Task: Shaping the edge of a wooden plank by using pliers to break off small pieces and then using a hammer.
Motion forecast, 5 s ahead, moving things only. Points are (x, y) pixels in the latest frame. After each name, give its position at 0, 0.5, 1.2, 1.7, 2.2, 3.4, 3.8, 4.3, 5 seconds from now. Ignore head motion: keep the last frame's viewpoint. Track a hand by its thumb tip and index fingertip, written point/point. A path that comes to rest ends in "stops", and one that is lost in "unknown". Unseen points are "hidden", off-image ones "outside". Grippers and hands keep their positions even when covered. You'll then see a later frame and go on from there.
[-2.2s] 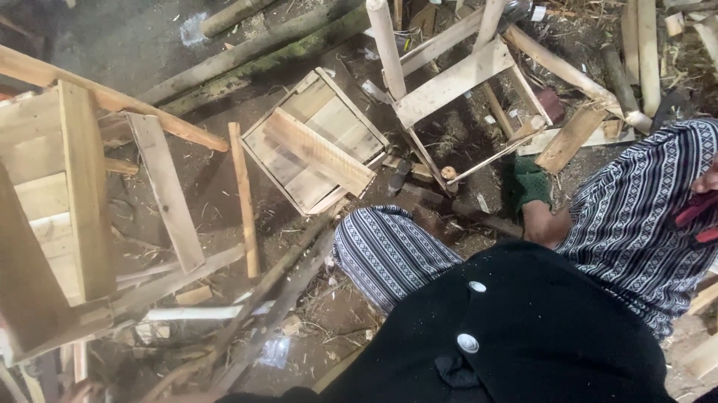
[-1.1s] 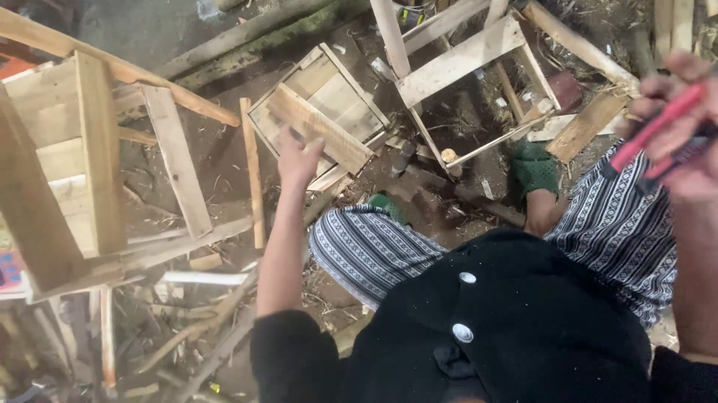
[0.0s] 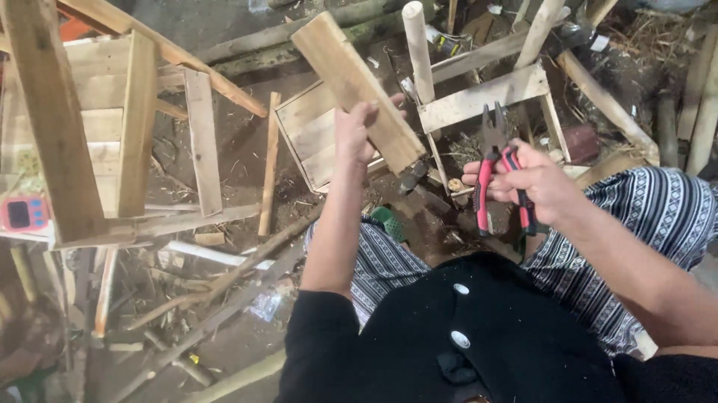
short flat wooden plank: (358, 93) (370, 78) (387, 72) (408, 66) (420, 65) (425, 70) (451, 73) (464, 76) (424, 73)
red and black handled pliers: (499, 166) (476, 198) (473, 198) (468, 206) (469, 207) (465, 209) (462, 217) (459, 216) (458, 212)
left hand: (373, 102)/(363, 84) (362, 71)/(380, 57) (368, 65)/(396, 49) (394, 90)/(447, 95) (399, 84)/(449, 98) (395, 77)/(452, 100) (412, 83)/(464, 110) (424, 97)/(464, 121) (417, 100)/(437, 92)
right hand: (494, 181)/(491, 151) (488, 217)/(452, 188) (479, 215)/(447, 193) (466, 218)/(454, 221) (455, 227)/(452, 224) (458, 222)/(445, 220) (456, 229)/(442, 231) (441, 235)/(450, 238) (447, 235)/(446, 223)

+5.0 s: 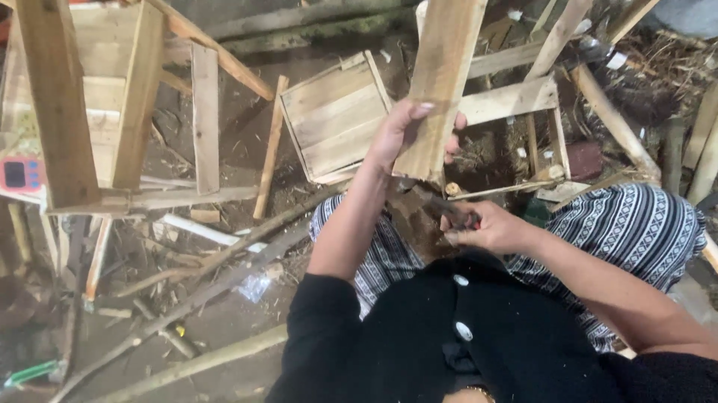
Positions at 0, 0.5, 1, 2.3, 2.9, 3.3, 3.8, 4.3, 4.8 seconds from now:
short flat wooden plank: (441, 74) (384, 72) (385, 93) (408, 94) (386, 78) (399, 71) (382, 93) (386, 106) (390, 95)
red and black handled pliers: (460, 218) (474, 191) (470, 176) (462, 192) (468, 198) (471, 198) (469, 183) (466, 181) (462, 191)
left hand: (430, 102)/(453, 94) (395, 89)/(410, 87) (389, 97)/(415, 108) (413, 113)/(427, 113) (395, 112)/(415, 106) (423, 113)/(418, 100) (400, 102)/(396, 97) (394, 104)/(414, 118) (413, 121)/(413, 117)
right hand: (447, 241)/(447, 228) (459, 201)/(463, 179) (471, 181)/(473, 155) (449, 211)/(453, 192) (455, 216)/(446, 194) (469, 234)/(462, 188) (480, 203)/(465, 163) (474, 194)/(466, 169) (450, 209)/(460, 194)

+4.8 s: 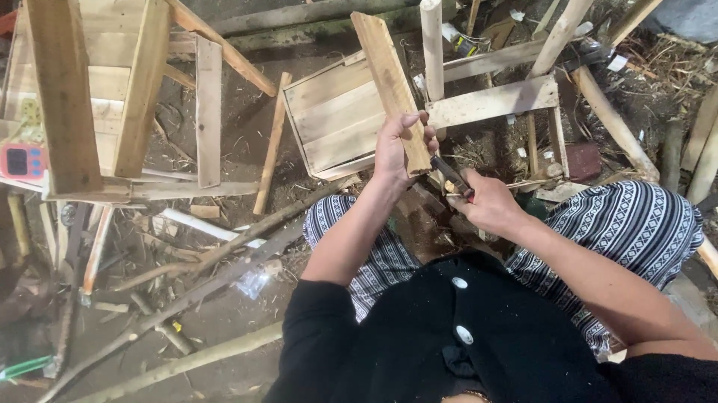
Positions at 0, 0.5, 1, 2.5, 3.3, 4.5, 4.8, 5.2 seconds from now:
short flat wooden plank: (393, 90) (402, 74) (416, 74) (437, 95) (382, 102) (385, 110) (391, 105) (366, 84)
red and black handled pliers: (463, 188) (467, 186) (463, 205) (450, 225) (466, 183) (461, 194) (457, 204) (466, 199)
left hand: (415, 116)/(415, 113) (413, 112)/(431, 104) (414, 102)/(442, 103) (415, 106)/(459, 112) (377, 105)/(405, 115) (406, 125)/(413, 122) (402, 118)/(419, 111) (389, 116)/(393, 110)
right hand: (451, 206)/(461, 191) (449, 206)/(450, 189) (450, 234)/(439, 209) (437, 243)/(439, 236) (460, 202)/(463, 167) (447, 213)/(453, 204) (438, 215)/(440, 206) (457, 220)/(453, 193)

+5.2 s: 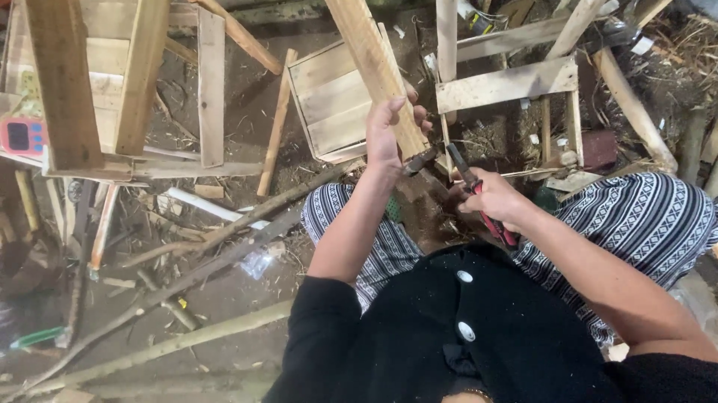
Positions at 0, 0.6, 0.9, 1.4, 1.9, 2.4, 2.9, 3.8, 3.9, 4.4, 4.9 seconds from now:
short flat wooden plank: (376, 65) (395, 88) (391, 93) (391, 108) (371, 69) (384, 96) (391, 99) (395, 90) (398, 85) (399, 96) (406, 97)
red and black handled pliers: (475, 188) (465, 172) (462, 174) (462, 175) (469, 188) (464, 185) (454, 176) (460, 171) stops
left hand: (399, 100)/(403, 94) (409, 95)/(420, 105) (406, 97)/(416, 103) (393, 101)/(410, 100) (393, 95)/(396, 94) (401, 97)/(397, 100) (404, 100)/(402, 103) (400, 96)/(421, 103) stops
right hand: (464, 210)/(462, 183) (469, 185)/(463, 151) (457, 184)/(468, 177) (438, 177)/(442, 170) (454, 205)/(454, 177) (453, 205)/(450, 163) (455, 190)/(455, 167) (458, 179)/(463, 167) (450, 186)/(455, 168) (459, 182)/(460, 161) (435, 190)/(460, 150)

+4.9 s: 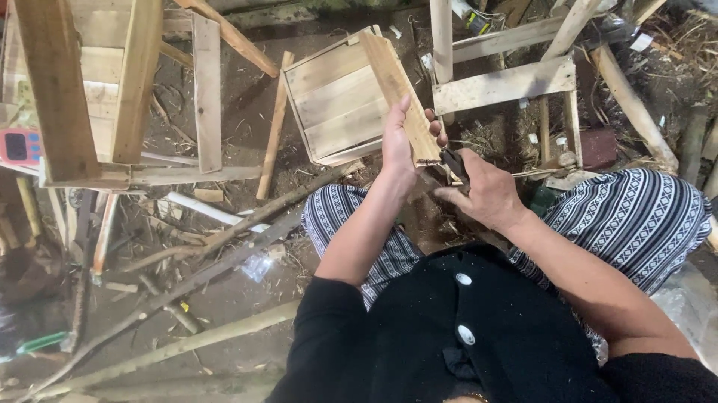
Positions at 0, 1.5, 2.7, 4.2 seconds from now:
short flat wooden plank: (402, 97) (410, 76) (402, 80) (428, 124)
red and black handled pliers: (460, 174) (480, 223) (509, 291) (505, 223)
left hand: (402, 95)/(421, 106) (421, 106)/(441, 102) (420, 97)/(436, 96) (428, 128)/(449, 134)
right hand: (433, 191)/(458, 149) (467, 246)/(469, 206) (502, 312)/(499, 295) (503, 234)/(506, 208)

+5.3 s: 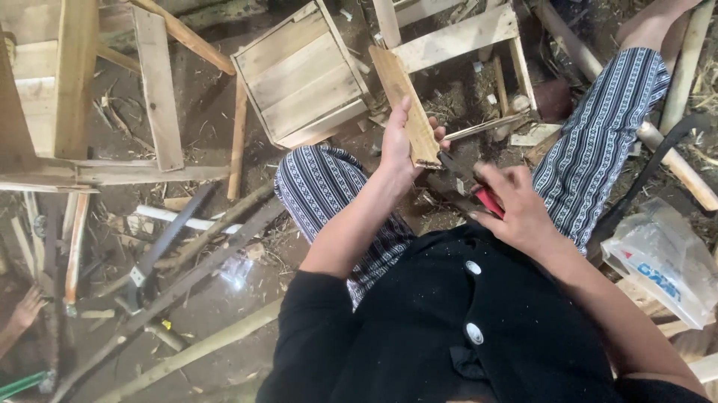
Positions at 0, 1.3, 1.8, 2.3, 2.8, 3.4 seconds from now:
short flat wooden plank: (406, 106) (377, 104) (385, 71) (398, 70) (407, 71) (415, 72)
red and black handled pliers: (476, 188) (469, 167) (475, 206) (472, 207) stops
left hand: (403, 94)/(423, 109) (388, 105)/(398, 102) (393, 99)/(417, 87) (400, 99)/(427, 86) (404, 95)/(436, 88) (409, 96)/(443, 92)
right hand: (473, 214)/(483, 164) (458, 190)/(465, 170) (481, 239)/(470, 203) (481, 227)/(470, 198) (480, 231)/(467, 200) (481, 232)/(463, 198)

